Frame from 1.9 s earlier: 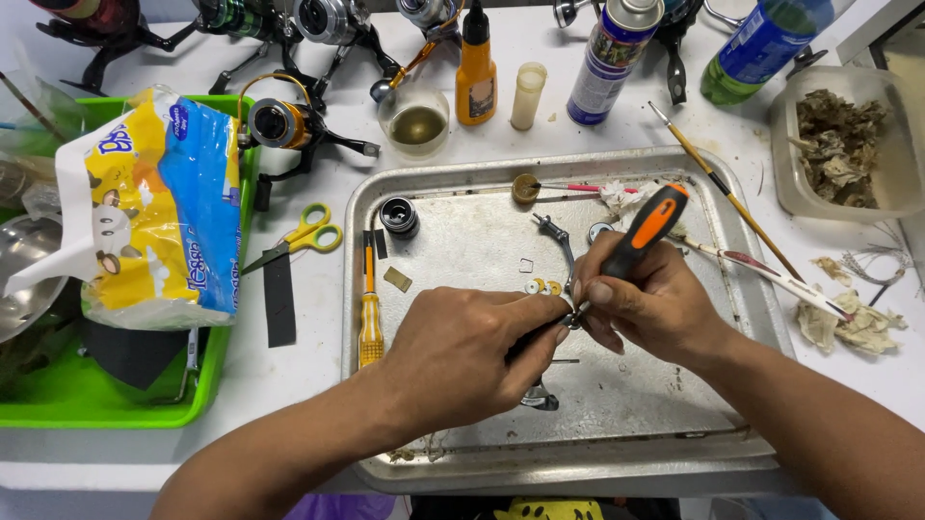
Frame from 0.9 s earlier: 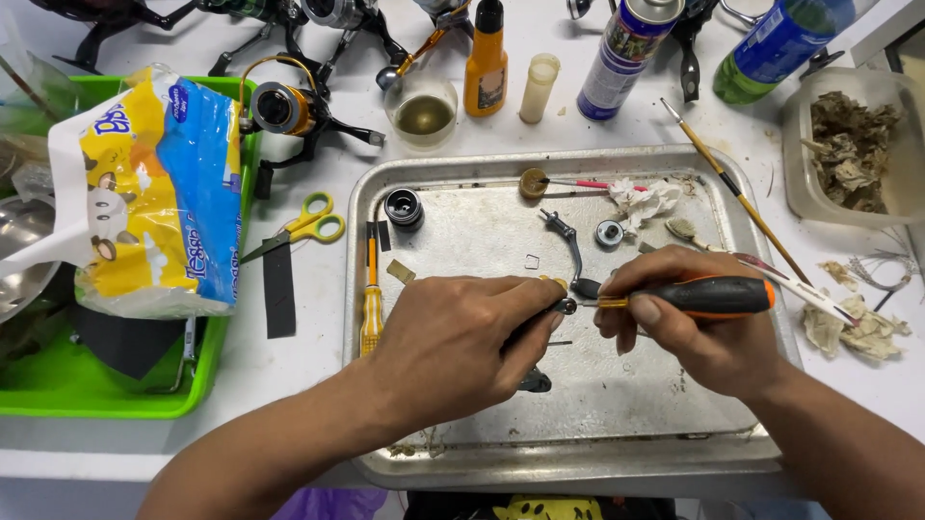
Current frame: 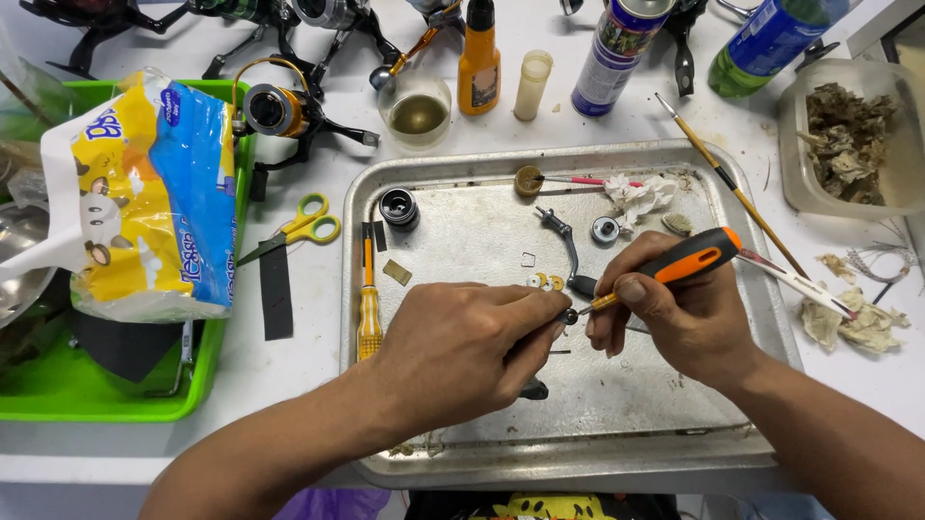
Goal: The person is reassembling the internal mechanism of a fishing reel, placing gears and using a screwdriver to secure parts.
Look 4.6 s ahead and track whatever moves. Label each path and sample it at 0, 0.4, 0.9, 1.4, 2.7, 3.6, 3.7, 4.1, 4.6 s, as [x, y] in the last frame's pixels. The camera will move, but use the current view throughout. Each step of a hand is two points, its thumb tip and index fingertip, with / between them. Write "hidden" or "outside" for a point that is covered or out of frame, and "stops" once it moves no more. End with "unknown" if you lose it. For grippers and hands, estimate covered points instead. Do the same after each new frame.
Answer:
black and orange screwdriver: [665, 270] [662, 269] [662, 265] [649, 253] [652, 258] [681, 268] [681, 268] [660, 255] [671, 260]
left hand: [558, 326]/[564, 308] [560, 328]/[561, 312] [569, 330]/[567, 317] [570, 329]/[565, 323] [557, 314]/[546, 321] [566, 319]/[569, 305] [564, 319]/[571, 305] [574, 323]/[579, 310] [570, 325]/[568, 320]
right hand: [623, 284]/[603, 287] [619, 281]/[604, 289] [617, 278]/[606, 296] [617, 263]/[602, 294] [600, 272]/[599, 294] [633, 280]/[613, 287] [625, 279]/[611, 289] [622, 267]/[605, 293] [626, 273]/[611, 293]

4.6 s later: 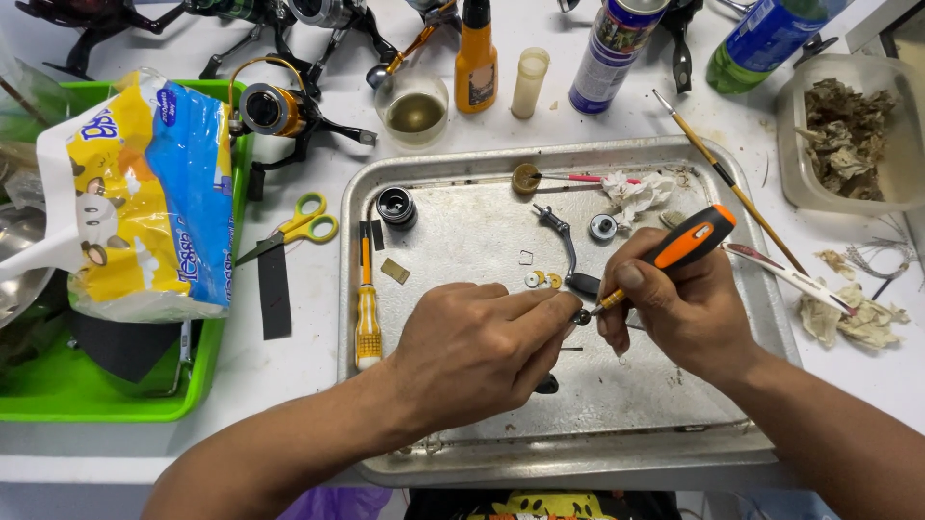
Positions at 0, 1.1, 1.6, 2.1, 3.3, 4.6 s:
black and orange screwdriver: [669, 256] [672, 257] [666, 253] [674, 267] [659, 275] [683, 269]
black fishing reel body: [551, 351] [552, 353] [554, 353] [553, 353] [551, 349] [573, 280]
left hand: [568, 321]/[566, 317] [569, 324]/[570, 316] [568, 322]/[569, 317] [568, 325]/[568, 316] [564, 321]/[556, 320] [540, 252]/[542, 224]
right hand: [624, 269]/[610, 290] [625, 271]/[611, 294] [622, 267]/[607, 296] [623, 280]/[611, 295] [598, 288]/[595, 306] [630, 246]/[633, 220]

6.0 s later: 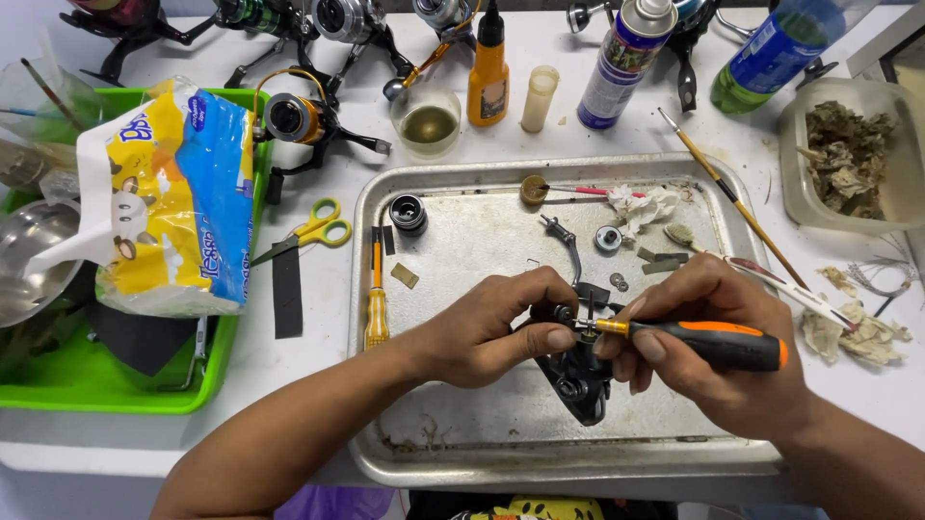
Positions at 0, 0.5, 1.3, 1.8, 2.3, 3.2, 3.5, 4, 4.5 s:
black and orange screwdriver: [691, 341] [682, 354] [688, 362] [663, 379] [668, 379] [642, 398] [672, 367] [667, 345] [661, 353]
black fishing reel body: [578, 361] [586, 346] [583, 341] [580, 322] [580, 324] [571, 320] [562, 357] [560, 382] [548, 394]
left hand: [565, 336]/[568, 322] [561, 326]/[575, 314] [563, 333]/[573, 315] [561, 315]/[565, 300] [561, 328]/[563, 311] [557, 319]/[561, 306] [555, 362]/[561, 348] [558, 380]/[566, 370] [554, 390]/[563, 379]
right hand: [643, 341]/[646, 318] [625, 354]/[638, 323] [632, 369]/[622, 344] [616, 368]/[600, 335] [614, 374]/[604, 347] [594, 368]/[581, 343] [623, 386]/[609, 373] [626, 372]/[607, 366] [623, 380]/[603, 374]

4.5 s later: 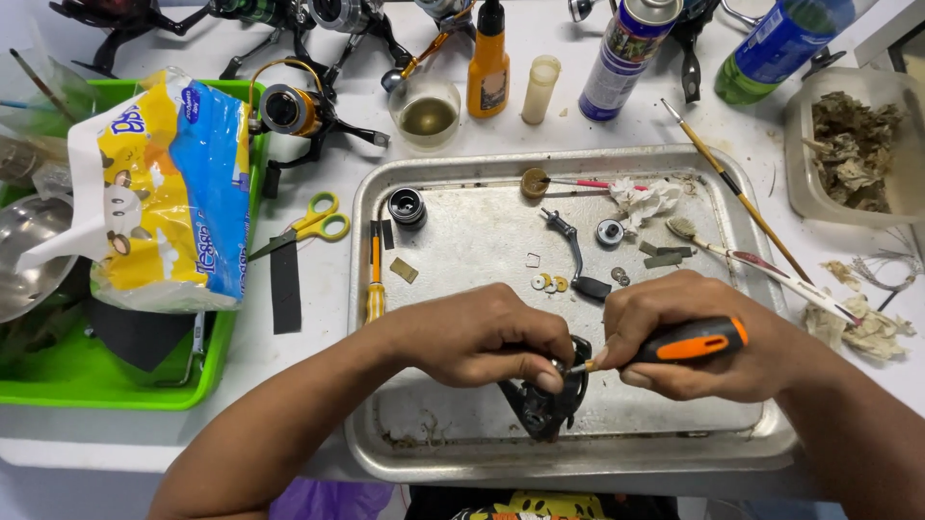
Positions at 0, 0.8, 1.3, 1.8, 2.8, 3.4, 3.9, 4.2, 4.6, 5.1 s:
black and orange screwdriver: [665, 348] [652, 372] [665, 355] [659, 368] [679, 339] [666, 361] [644, 355] [654, 348] [627, 346] [649, 352]
black fishing reel body: [549, 390] [556, 354] [548, 381] [551, 370] [562, 395] [557, 373] [558, 353] [538, 411] [552, 348] [531, 403]
left hand: [555, 385]/[564, 375] [556, 316]/[561, 315] [556, 369]/[560, 362] [558, 336]/[557, 333] [548, 350]/[562, 349] [560, 344]/[564, 341] [558, 308]/[547, 318] [549, 395]/[555, 386] [552, 294]/[547, 305] [547, 390]/[553, 381]
right hand: [626, 376]/[605, 370] [592, 355]/[583, 338] [610, 374]/[600, 365] [598, 369]/[583, 355] [659, 358]/[649, 330] [630, 382]/[627, 354] [602, 355]/[610, 333] [624, 372]/[612, 361] [588, 335]/[590, 314] [616, 377]/[607, 362]

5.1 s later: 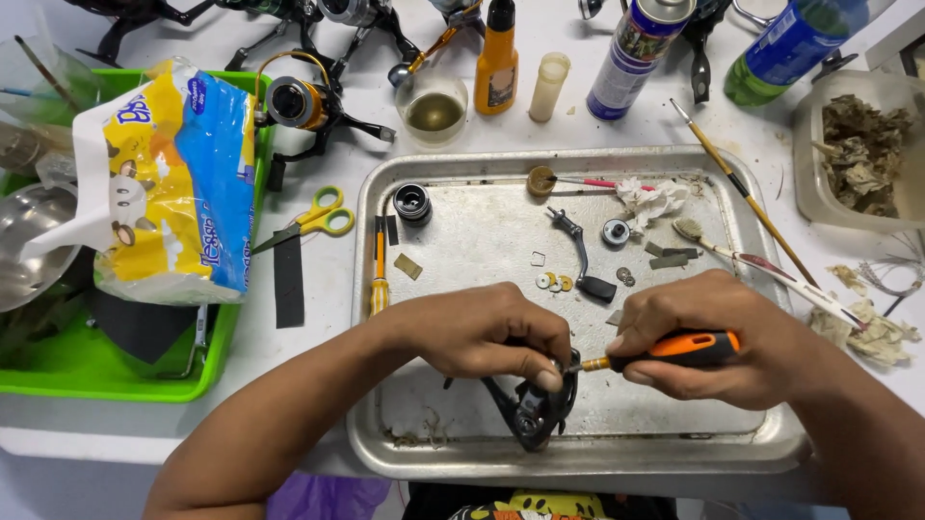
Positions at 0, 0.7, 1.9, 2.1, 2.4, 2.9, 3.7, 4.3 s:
black and orange screwdriver: [661, 352] [656, 360] [659, 345] [642, 352] [661, 344] [698, 323] [689, 342] [670, 316]
black fishing reel body: [539, 402] [546, 374] [543, 394] [561, 358] [548, 387] [581, 383] [595, 322] [591, 319]
left hand: [556, 388]/[560, 380] [561, 329]/[557, 336] [552, 358]/[557, 360] [559, 295]/[555, 307] [558, 345]/[557, 350] [562, 362]/[571, 353] [568, 347]/[577, 323] [566, 353]/[573, 330]
right hand: [627, 377]/[618, 362] [608, 364]/[614, 346] [620, 360]/[616, 343] [598, 334]/[604, 321] [613, 355]/[612, 342] [669, 335]/[647, 317] [652, 336]/[639, 314] [654, 324]/[638, 309]

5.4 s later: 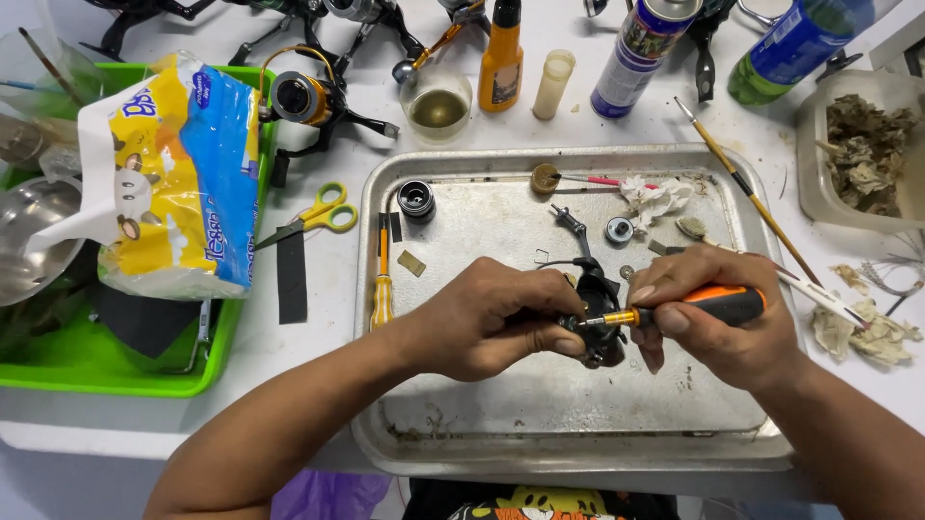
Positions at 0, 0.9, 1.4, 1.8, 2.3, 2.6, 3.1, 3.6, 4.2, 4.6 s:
black and orange screwdriver: [676, 309] [680, 303] [677, 320] [678, 304] [676, 314] [643, 338] [739, 302] [691, 358] [677, 374] [671, 369]
black fishing reel body: [594, 318] [578, 293] [556, 277] [574, 286] [554, 274] [535, 261] [586, 341] [570, 392] [562, 387] [547, 383]
left hand: [577, 348]/[579, 325] [576, 332]/[576, 314] [573, 319]/[565, 303] [573, 331]/[570, 313] [574, 318]/[555, 305] [570, 293]/[544, 291] [563, 332]/[577, 322] [548, 334]/[571, 346] [556, 340]/[568, 345] [562, 347]/[568, 349]
right hand: [662, 316]/[644, 302] [658, 310]/[640, 297] [632, 316]/[628, 305] [654, 309]/[637, 299] [631, 306]/[628, 301] [599, 317]/[607, 304] [706, 294]/[700, 272] [650, 365]/[634, 334] [625, 378]/[620, 348] [618, 380]/[613, 365]

